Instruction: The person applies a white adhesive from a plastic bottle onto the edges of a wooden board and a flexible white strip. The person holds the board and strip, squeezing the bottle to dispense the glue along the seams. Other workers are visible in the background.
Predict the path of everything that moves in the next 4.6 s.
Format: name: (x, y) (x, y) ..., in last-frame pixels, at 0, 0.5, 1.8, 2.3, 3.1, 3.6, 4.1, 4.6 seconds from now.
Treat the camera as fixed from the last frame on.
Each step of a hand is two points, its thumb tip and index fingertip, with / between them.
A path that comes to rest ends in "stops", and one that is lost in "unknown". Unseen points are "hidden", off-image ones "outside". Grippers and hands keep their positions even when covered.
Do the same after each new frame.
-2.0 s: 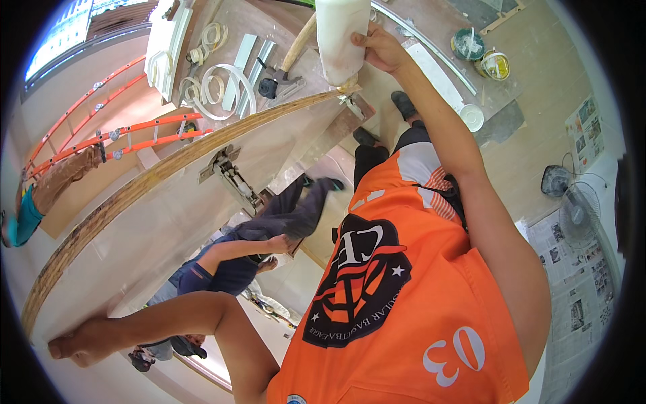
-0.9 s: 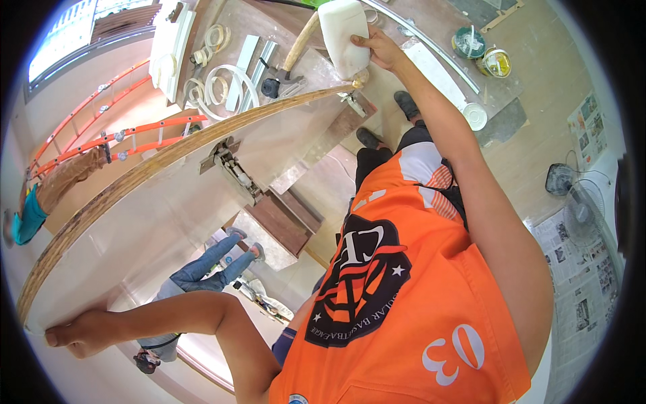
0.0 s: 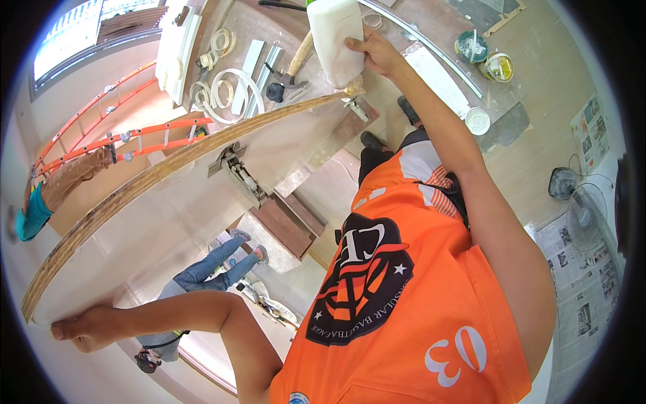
white plastic glue bottle: (337, 40) (327, 43) (330, 40) (332, 43) (316, 40) outside (330, 43) (307, 78)
white hinged cabinet door board: (190, 207) (191, 206) (192, 204) (193, 206) (189, 204) (154, 225) (169, 225) (162, 227)
left hand: (54, 330)/(67, 301) (54, 325)/(68, 297) (50, 323)/(63, 295) (52, 326)/(65, 297) (56, 322)/(72, 297) (66, 324)/(63, 295) (91, 324)/(86, 306) (100, 331)/(93, 305)
right hand: (346, 40)/(333, 27) (338, 39)/(325, 23) (342, 34)/(329, 20) (341, 35)/(324, 18) (333, 15)/(316, 0) outside (331, 38)/(326, 38) (307, 82)/(306, 80)

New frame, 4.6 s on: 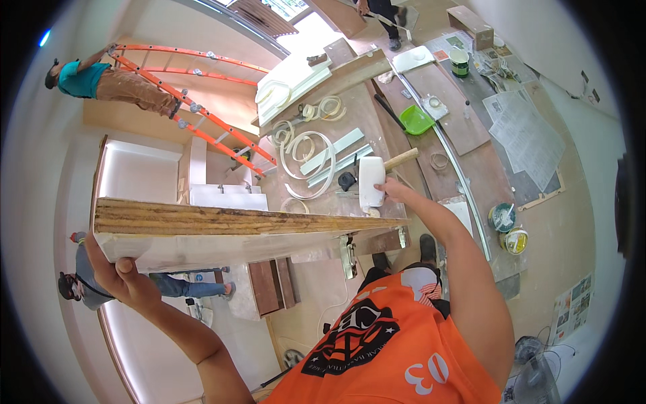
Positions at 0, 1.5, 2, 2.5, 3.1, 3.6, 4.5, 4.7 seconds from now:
white hinged cabinet door board: (247, 234) (201, 171) (236, 103) (270, 109) (336, 149) (336, 151) (334, 155) (321, 154)
right hand: (372, 188)/(371, 185) (381, 193)/(384, 196) (386, 133)/(387, 125) (430, 114)/(426, 116) (430, 110)/(437, 115) (400, 96)/(411, 102) (400, 93)/(412, 97) (402, 93)/(417, 94)

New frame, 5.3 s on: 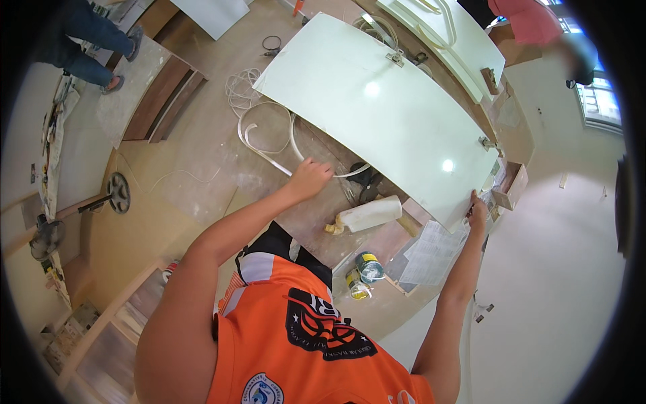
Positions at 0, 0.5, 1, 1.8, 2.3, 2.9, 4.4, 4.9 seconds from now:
white plastic glue bottle: (370, 214) (370, 214) (370, 214) (370, 214) (370, 214) (370, 214) (361, 191) (405, 238)
coiled white edge banding strip: (318, 170) (316, 199) (311, 246) (265, 249) (389, 103) (391, 106) (381, 117) (381, 117)
long flexible white edge strip: (297, 149) (247, 160) (177, 221) (281, 236) (317, 122) (356, 81) (146, 339) (196, 286)
left hand: (325, 178)/(324, 178) (286, 207)/(287, 205) (224, 268)/(225, 264) (205, 259)/(206, 230) (347, 60)/(344, 63) (364, 50)/(364, 49) (66, 346)/(57, 327) (180, 254)/(190, 255)
right hand: (474, 189)/(469, 195) (476, 182)/(471, 190) (470, 183)/(466, 190) (464, 193)/(469, 195) (401, 289)/(407, 283) (356, 305)/(360, 301) (359, 180)/(370, 179) (418, 214)/(411, 192)

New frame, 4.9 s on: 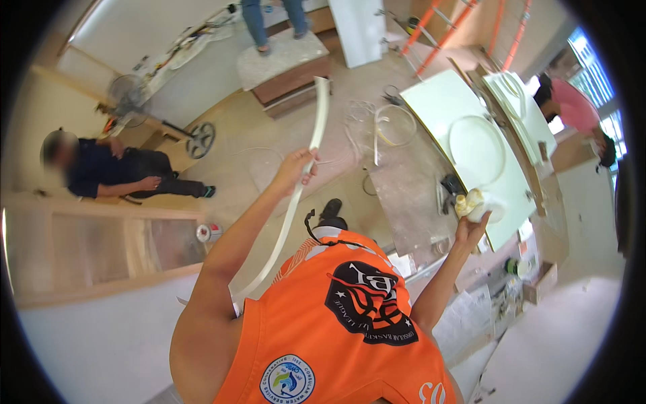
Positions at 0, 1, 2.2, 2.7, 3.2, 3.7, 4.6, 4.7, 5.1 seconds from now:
white plastic glue bottle: (485, 208) (394, 66) (454, 71) (425, 57) (445, 64) (473, 59) (468, 60) (465, 61) (447, 60)
long flexible white edge strip: (298, 192) (362, 141) (392, 129) (397, 129) (402, 134) (408, 142) (412, 144) stops
left hand: (312, 152)/(317, 160) (350, 151)/(366, 142) (384, 145)/(396, 125) (388, 143)/(402, 121) (391, 150)/(406, 129) (391, 161)/(409, 142) (393, 165)/(412, 147) (394, 165)/(413, 147) (400, 163)/(416, 147)
right hand: (489, 211)/(484, 199) (432, 119)/(469, 100) (468, 108)/(506, 93) (450, 93)/(476, 84) (462, 101)/(487, 83) (481, 95)/(507, 85) (481, 97)/(501, 95) (476, 100)/(497, 96) (461, 106)/(481, 99)

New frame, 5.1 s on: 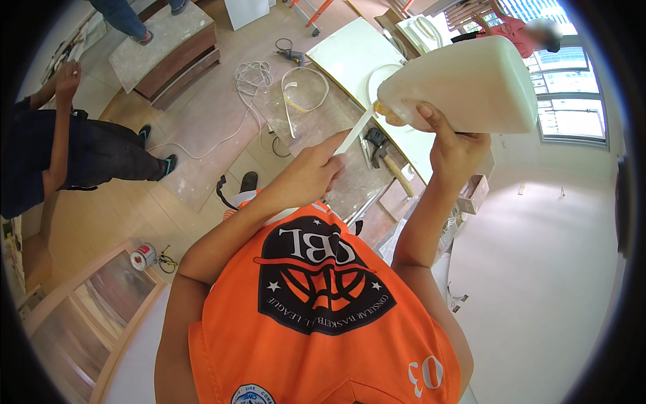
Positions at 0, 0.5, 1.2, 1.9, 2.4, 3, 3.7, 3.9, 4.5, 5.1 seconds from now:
white plastic glue bottle: (459, 87) (457, 75) (458, 73) (454, 70) (436, 61) (448, 59) (442, 53) (433, 52) (425, 57) (426, 59)
long flexible white edge strip: (351, 136) (350, 136) (350, 143) (346, 140) (343, 145) (328, 117) (335, 111) (338, 120) (340, 130) (343, 128)
left hand: (343, 161)/(356, 134) (344, 160)/(355, 141) (335, 168)/(348, 142) (335, 163)/(346, 146) (332, 170)/(347, 135) (315, 141)/(327, 122) (320, 136)/(330, 115) (329, 141)/(340, 121) (331, 151)/(343, 133) (334, 149)/(340, 145)
right hand: (425, 100)/(446, 89) (421, 94)/(445, 79) (425, 94)/(446, 77) (422, 92)/(439, 75) (407, 90)/(420, 74) (417, 81)/(435, 69) (411, 69)/(433, 60) (402, 74)/(422, 62) (401, 79)/(413, 66) (403, 80)/(414, 67)

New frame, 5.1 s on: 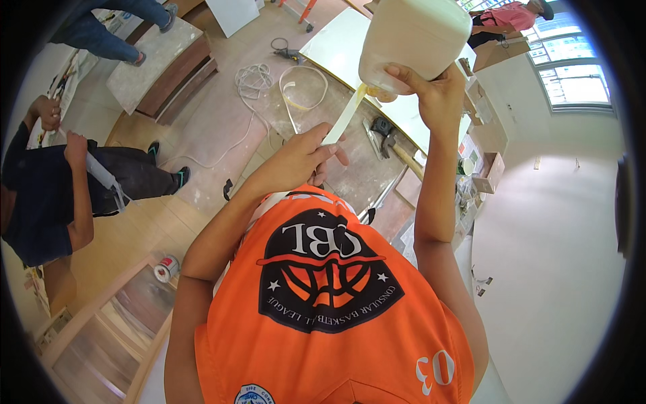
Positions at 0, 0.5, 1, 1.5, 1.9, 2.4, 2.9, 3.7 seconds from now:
white plastic glue bottle: (414, 42) (414, 41) (398, 49) (403, 53) (392, 55) (399, 51) (388, 60) (389, 57)
long flexible white edge strip: (340, 125) (342, 125) (341, 137) (333, 144) (334, 144) (342, 147) (345, 149) (336, 153)
left hand: (333, 148)/(340, 143) (336, 146)/(346, 135) (336, 155)/(348, 136) (329, 160)/(345, 137) (338, 155)/(347, 147) (342, 158)/(351, 153) (343, 162)/(352, 156) (329, 164)/(342, 152)
right hand: (392, 69)/(403, 53) (389, 64)/(401, 48) (381, 75)/(391, 58) (384, 81)/(393, 62) (377, 84)/(387, 64) (383, 77)/(392, 60) (378, 90)/(387, 69) (375, 94)/(387, 70)

